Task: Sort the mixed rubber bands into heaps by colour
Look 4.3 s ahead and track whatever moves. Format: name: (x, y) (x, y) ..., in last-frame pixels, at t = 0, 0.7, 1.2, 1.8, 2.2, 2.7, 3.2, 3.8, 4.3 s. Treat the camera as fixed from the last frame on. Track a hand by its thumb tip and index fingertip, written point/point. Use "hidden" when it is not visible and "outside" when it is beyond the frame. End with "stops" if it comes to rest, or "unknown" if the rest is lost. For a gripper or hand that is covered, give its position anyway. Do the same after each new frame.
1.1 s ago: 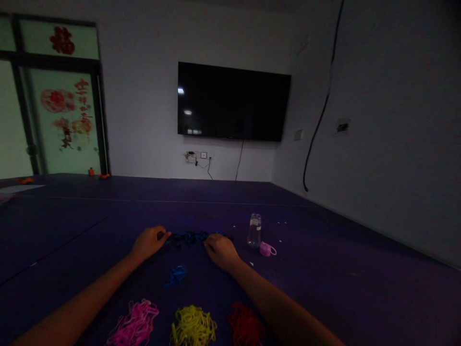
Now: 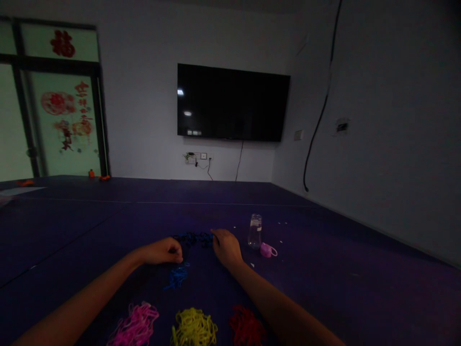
left hand: (185, 262)/(178, 265) (187, 249)/(193, 245) (185, 245)/(191, 240) (180, 241)/(186, 239) (177, 240)/(183, 237) (174, 239)/(179, 236) (175, 239)/(180, 234) (177, 241)/(185, 232) (179, 244)/(187, 241)
right hand: (215, 238)/(209, 232) (198, 264)/(183, 267) (225, 238)/(217, 237) (223, 242)/(214, 240) (223, 242)/(213, 238) (222, 242)/(212, 235) (220, 243)/(210, 236) (204, 255)/(186, 253) (217, 245)/(205, 244)

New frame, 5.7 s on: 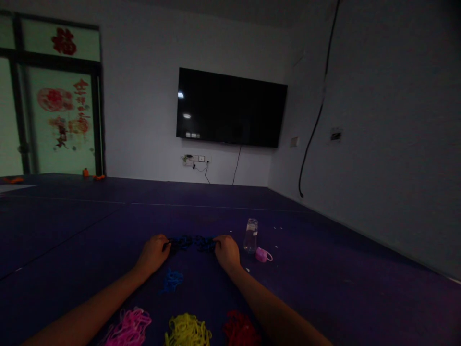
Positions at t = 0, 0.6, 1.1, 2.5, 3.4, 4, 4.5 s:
left hand: (169, 243)/(171, 248) (176, 248)/(181, 246) (176, 247)/(182, 246) (174, 247)/(181, 249) (175, 246)/(184, 246) (176, 249)/(184, 252) (176, 250)/(183, 251)
right hand: (219, 244)/(212, 241) (220, 245)/(213, 246) (220, 243)/(211, 242) (216, 247)/(207, 248) (215, 247)/(203, 246) (211, 249)/(206, 244) (217, 243)/(212, 240)

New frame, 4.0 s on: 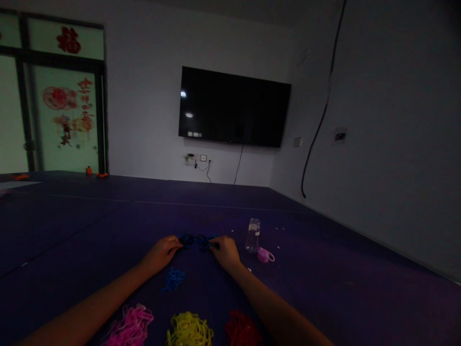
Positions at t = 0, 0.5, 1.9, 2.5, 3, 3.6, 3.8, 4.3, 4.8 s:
left hand: (178, 248)/(185, 251) (177, 248)/(185, 250) (175, 247)/(184, 249) (182, 247)/(179, 251) (178, 247)/(181, 250) (172, 250)/(178, 252) (172, 250)/(178, 253) (175, 249)/(181, 251) (184, 258)/(194, 253)
right hand: (212, 248)/(207, 243) (218, 243)/(214, 239) (215, 240)/(212, 241) (208, 250)/(203, 246) (210, 248)/(208, 250) (209, 245)/(208, 246) (208, 248)/(207, 248) (208, 247)/(207, 245) (194, 258)/(190, 257)

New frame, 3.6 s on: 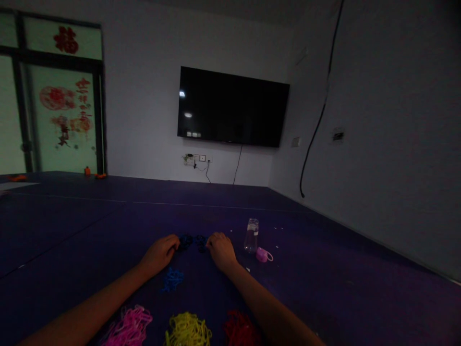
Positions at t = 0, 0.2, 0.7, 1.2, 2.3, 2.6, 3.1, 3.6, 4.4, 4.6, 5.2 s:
blue rubber band: hidden hidden hidden (188, 256) (170, 274) (170, 274) hidden hidden hidden hidden hidden
left hand: (171, 250)/(177, 253) (171, 250)/(177, 253) (174, 250)/(180, 252) (183, 259)/(193, 253) (170, 278)/(169, 270) (169, 276)/(169, 272) (170, 264)/(173, 265) (175, 240)/(177, 242) (177, 246)/(181, 249) stops
right hand: (208, 245)/(207, 247) (207, 248)/(206, 248) (207, 247)/(206, 245) (193, 259)/(189, 257) (209, 237)/(204, 239) (220, 231)/(215, 232) (225, 235)/(221, 234) (222, 247)/(218, 241) (225, 238)/(219, 233) (223, 238)/(217, 232) (223, 239)/(218, 236)

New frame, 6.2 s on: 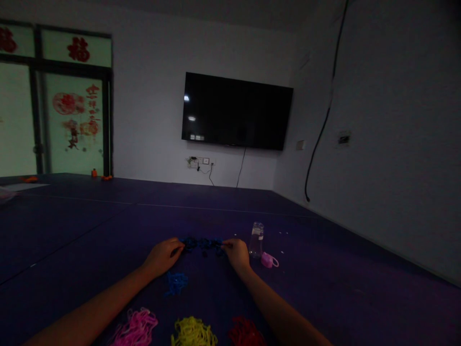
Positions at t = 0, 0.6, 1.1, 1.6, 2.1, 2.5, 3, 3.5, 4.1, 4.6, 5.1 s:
blue rubber band: hidden hidden hidden hidden hidden hidden hidden hidden hidden (223, 241) (196, 257)
right hand: (224, 247)/(221, 243) (228, 244)/(220, 239) (219, 251)/(211, 248) (226, 249)/(217, 246) (229, 243)/(223, 239) (228, 244)/(221, 241) (228, 250)/(221, 246) (228, 245)/(222, 241) (228, 249)/(222, 246) (227, 243)/(221, 239) (194, 261)/(193, 258)

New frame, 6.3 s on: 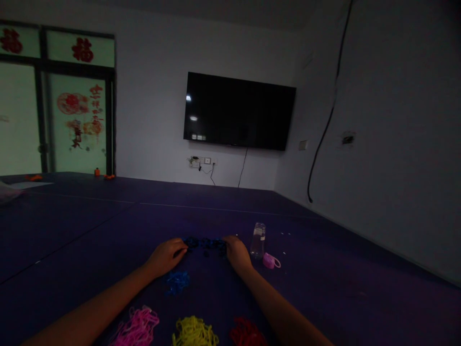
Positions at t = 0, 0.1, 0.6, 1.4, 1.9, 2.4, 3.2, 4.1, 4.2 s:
blue rubber band: hidden hidden hidden hidden hidden (220, 242) (203, 250) hidden hidden
right hand: (229, 246)/(219, 241) (228, 250)/(216, 244) (228, 253)/(218, 250) (230, 247)/(218, 242) (228, 250)/(217, 245) (227, 250)/(216, 247) (215, 255)/(200, 254) (234, 243)/(224, 240) (230, 245)/(220, 242)

